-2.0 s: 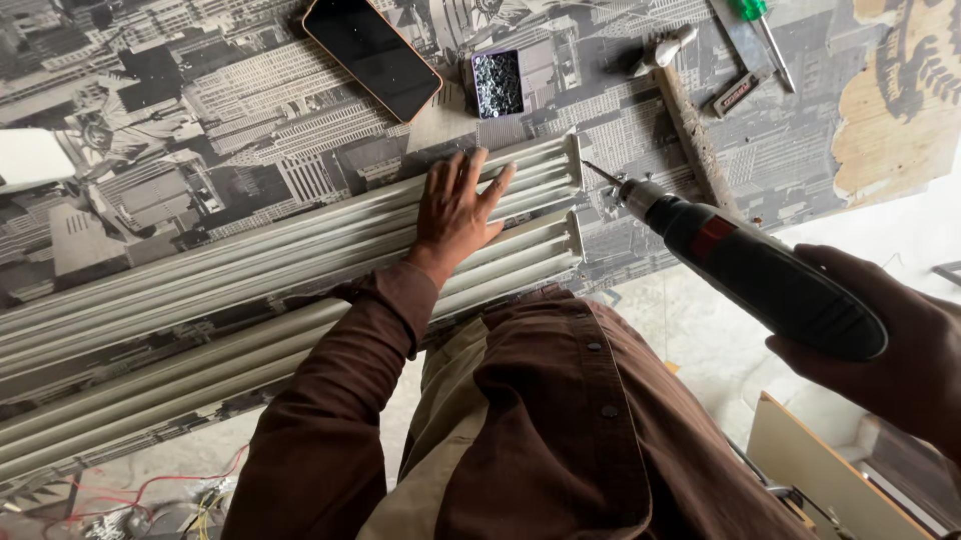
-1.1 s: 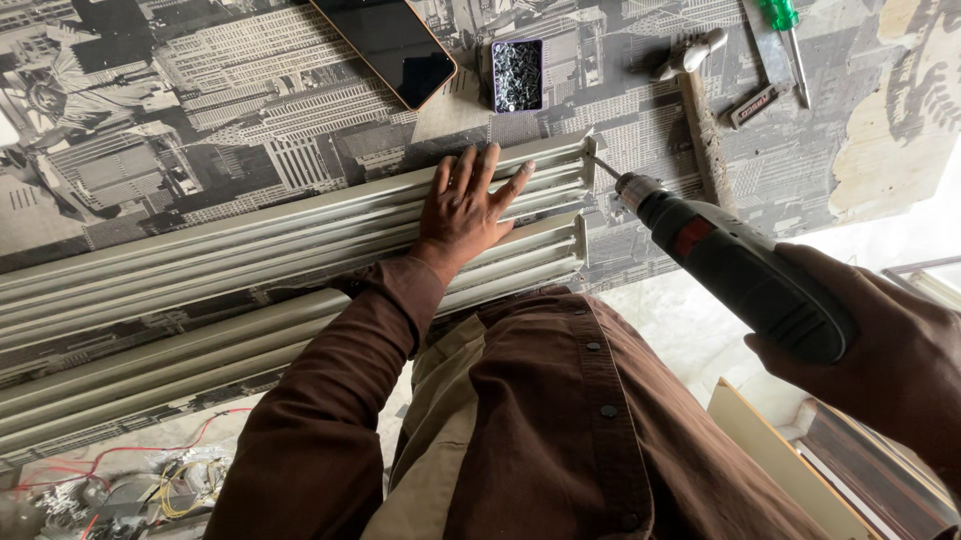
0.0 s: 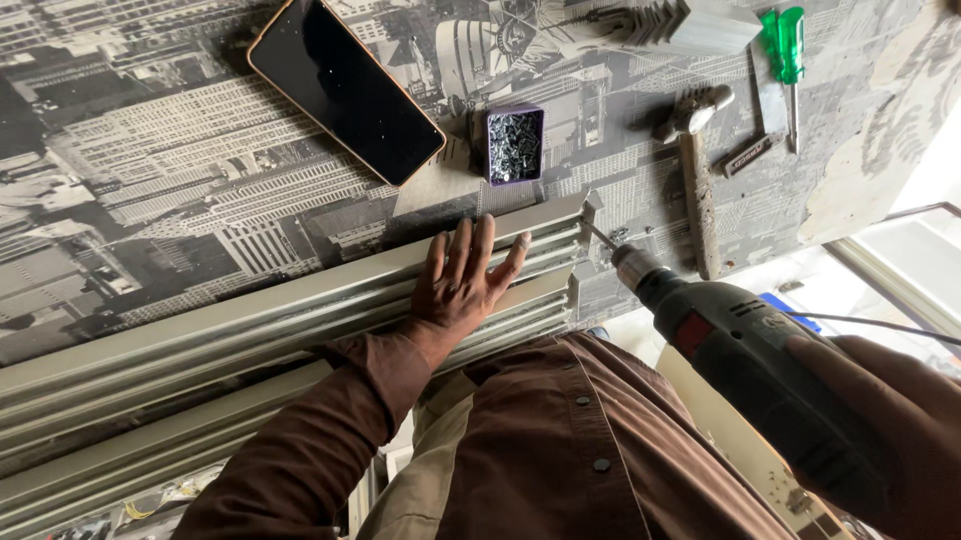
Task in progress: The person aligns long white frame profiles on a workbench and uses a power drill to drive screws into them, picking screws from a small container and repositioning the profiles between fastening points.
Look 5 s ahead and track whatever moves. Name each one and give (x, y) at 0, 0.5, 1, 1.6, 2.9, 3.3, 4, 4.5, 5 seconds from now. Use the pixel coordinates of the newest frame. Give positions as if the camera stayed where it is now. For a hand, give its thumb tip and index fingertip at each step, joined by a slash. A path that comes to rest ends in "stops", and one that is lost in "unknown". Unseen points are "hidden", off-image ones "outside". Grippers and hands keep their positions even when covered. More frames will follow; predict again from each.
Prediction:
dark grey power drill: (751, 368) (750, 358) (719, 334) (689, 280) (800, 186) stops
long white ribbed frame profile: (300, 312) (300, 308) (284, 323) (278, 383) (303, 393) stops
long white ribbed frame profile: (225, 423) (225, 423) (225, 423) (225, 423) outside outside outside outside outside
left hand: (497, 261)/(522, 237) (482, 250)/(502, 226) (477, 270)/(493, 245) (513, 371)/(537, 348) (617, 500)/(626, 504) (594, 503)/(607, 504) (583, 468)/(589, 456) (584, 451)/(584, 439) (587, 441)/(585, 428)
right hand: (787, 443)/(809, 335) (766, 414)/(772, 319) (719, 405)/(713, 325) (775, 516)/(776, 454) (782, 409)/(771, 393) (688, 416)/(682, 401) (700, 352)/(698, 331) (839, 298)/(833, 272) (877, 225)/(885, 199)

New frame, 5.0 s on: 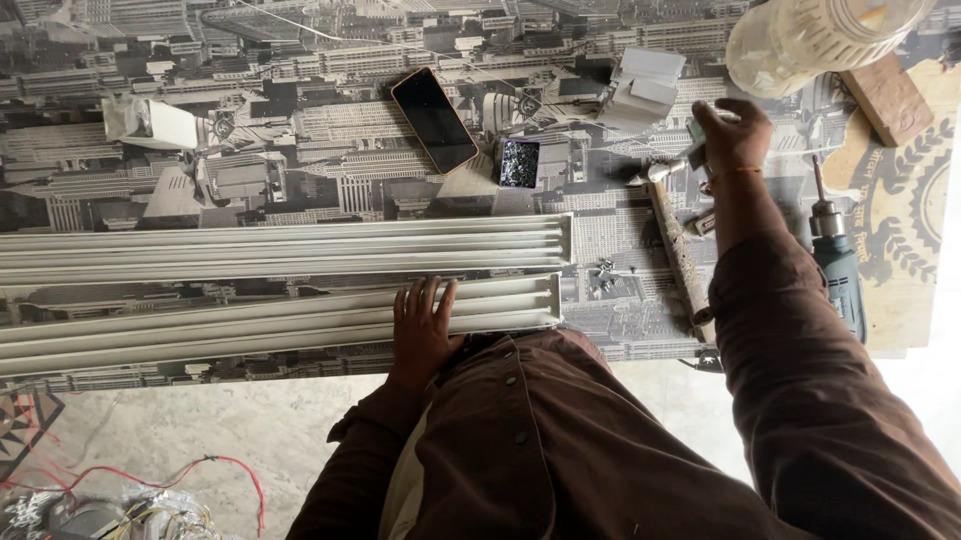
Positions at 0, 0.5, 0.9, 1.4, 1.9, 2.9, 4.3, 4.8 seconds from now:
long white ribbed frame profile: (285, 249) (285, 249) (285, 249) (285, 249) (285, 249) (258, 259) (219, 304) (292, 404)
long white ribbed frame profile: (285, 326) (295, 323) (299, 323) (240, 354) (223, 373) (193, 328) (156, 360) (255, 487)
small metal angle bracket: hidden (651, 90) (615, 151) stops
left hand: (467, 334)/(453, 280) (473, 331)/(460, 278) (469, 332)/(457, 278) (456, 347)/(428, 306) (291, 372)/(281, 375) (202, 313)/(204, 305) (136, 360)/(166, 325) (236, 474)/(255, 450)
right hand: (693, 102)/(711, 97) (653, 101)/(667, 77) (619, 161)/(628, 143) (501, 297)/(502, 273) (448, 369)/(421, 326) (454, 292)/(454, 266) (419, 374)/(377, 311) (532, 453)/(525, 438)

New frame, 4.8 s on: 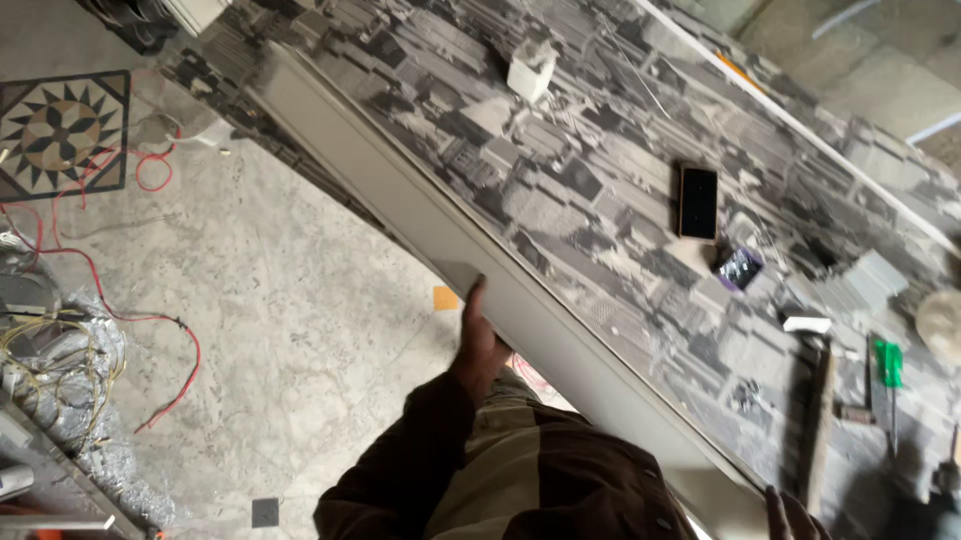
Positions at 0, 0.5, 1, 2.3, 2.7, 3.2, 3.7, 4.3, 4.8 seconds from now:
long white ribbed frame profile: (518, 282) (385, 532) outside outside outside outside outside hidden hidden
long white ribbed frame profile: (503, 300) outside outside outside outside outside outside hidden hidden
left hand: (481, 280)/(511, 276) outside outside outside outside outside outside outside outside
right hand: (738, 507)/(785, 470) outside outside outside outside outside outside (98, 348)/(137, 342) (27, 156)/(79, 152)

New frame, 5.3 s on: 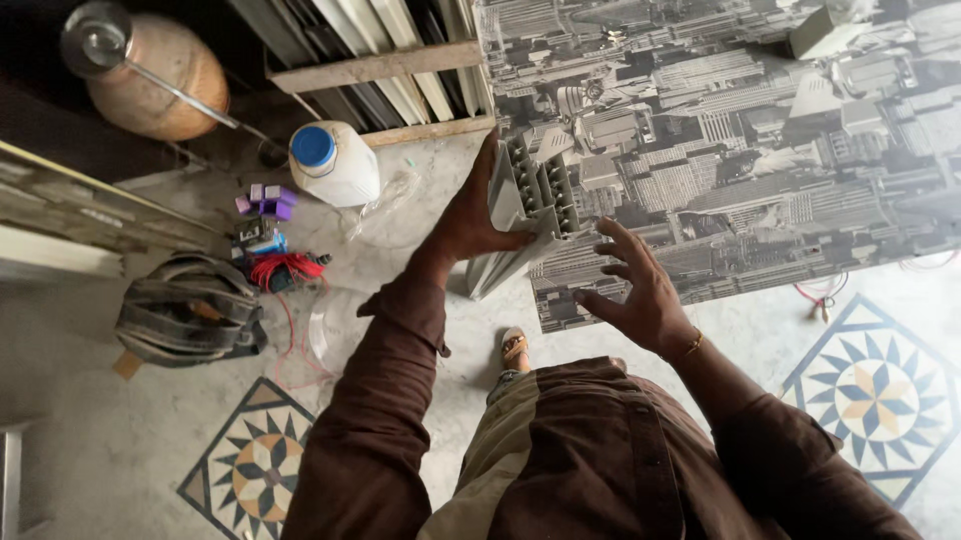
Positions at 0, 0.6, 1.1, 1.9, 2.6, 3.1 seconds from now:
long white ribbed frame profile: (508, 210) (406, 266) (563, 512) outside outside outside
long white ribbed frame profile: (522, 183) (383, 263) (532, 507) outside outside outside
left hand: (529, 240)/(492, 129) (417, 312)/(376, 211) outside/(564, 375) outside outside outside
right hand: (581, 300)/(605, 219) (634, 329)/(668, 281) (700, 450)/(717, 393) outside outside unknown

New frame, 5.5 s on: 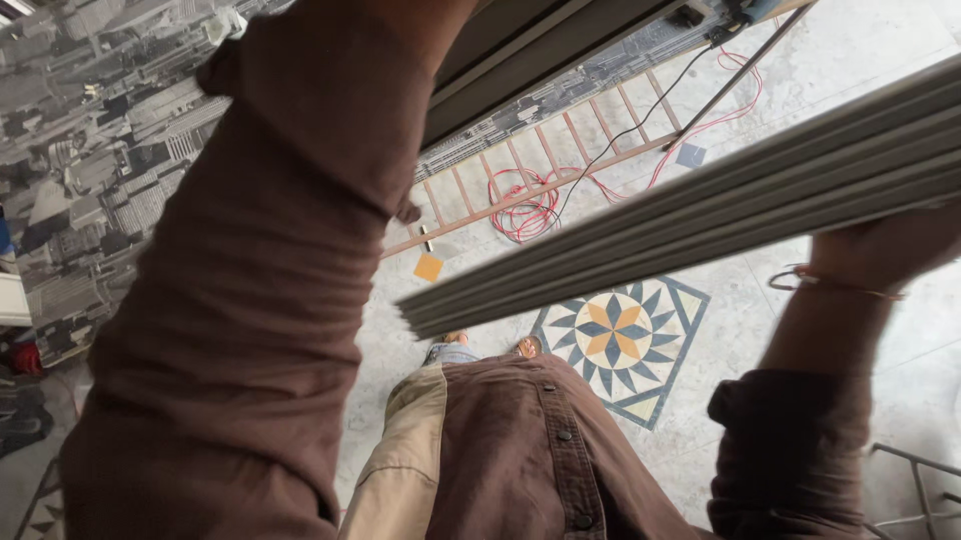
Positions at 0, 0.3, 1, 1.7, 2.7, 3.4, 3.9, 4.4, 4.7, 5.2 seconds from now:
long white ribbed frame profile: hidden hidden (313, 98) (266, 102) (284, 120) (351, 91) (326, 95) (335, 90) stops
long white ribbed frame profile: (691, 210) (606, 234) (454, 116) (398, 166) (306, 161) (358, 141) (333, 150) (335, 134) (342, 123) (343, 124)
small metal angle bracket: outside outside outside outside outside outside (565, 2) (587, 3) (577, 43) (568, 72)
right hand: outside/(913, 126) (813, 190)/(773, 143) (561, 140)/(543, 121) (460, 174)/(452, 183) (458, 175)/(462, 184) (623, 25)/(617, 20) (572, 4)/outside (592, 9)/(569, 3) (578, 49)/(575, 31) (581, 57)/(575, 39)

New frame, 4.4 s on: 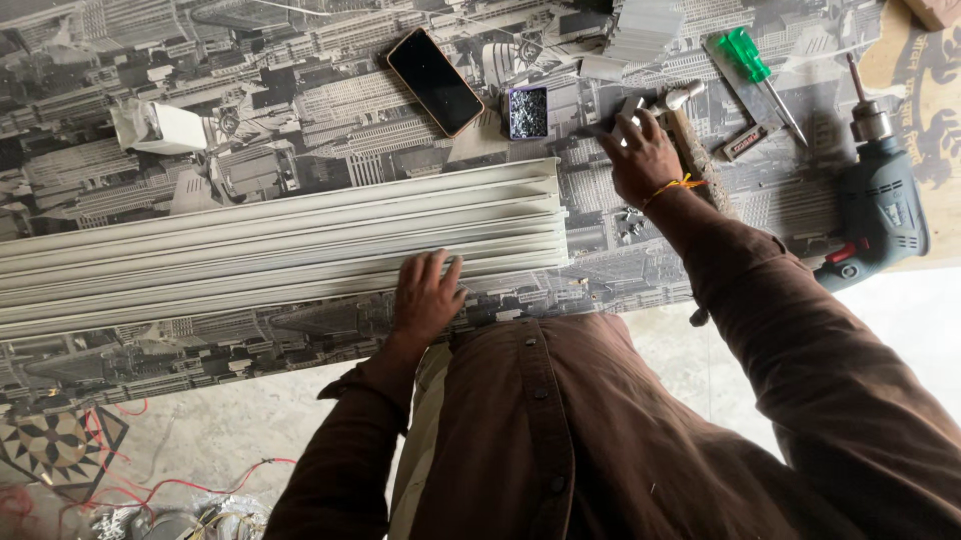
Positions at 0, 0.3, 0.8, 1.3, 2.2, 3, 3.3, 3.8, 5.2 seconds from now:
small metal angle bracket: (628, 120) (598, 169) (579, 192) (579, 231) hidden hidden hidden hidden hidden
small metal angle bracket: (601, 67) (601, 67) (601, 67) (601, 67) (601, 67) (598, 166) (590, 171) (569, 178) hidden
left hand: (462, 289)/(455, 255) (482, 279)/(472, 255) (481, 280)/(471, 256) (481, 283)/(471, 262) (492, 251)/(473, 227) (472, 217)/(465, 187) (467, 207)/(468, 185) (459, 197)/(465, 188) (469, 226)/(469, 208)
right hand: (624, 156)/(601, 138) (589, 203)/(594, 181) (591, 207)/(593, 183) (582, 247)/(577, 227) (608, 107)/(604, 83) (606, 193)/(612, 174) (602, 183)/(602, 173) (566, 191)/(565, 182) (660, 42)/(679, 10)

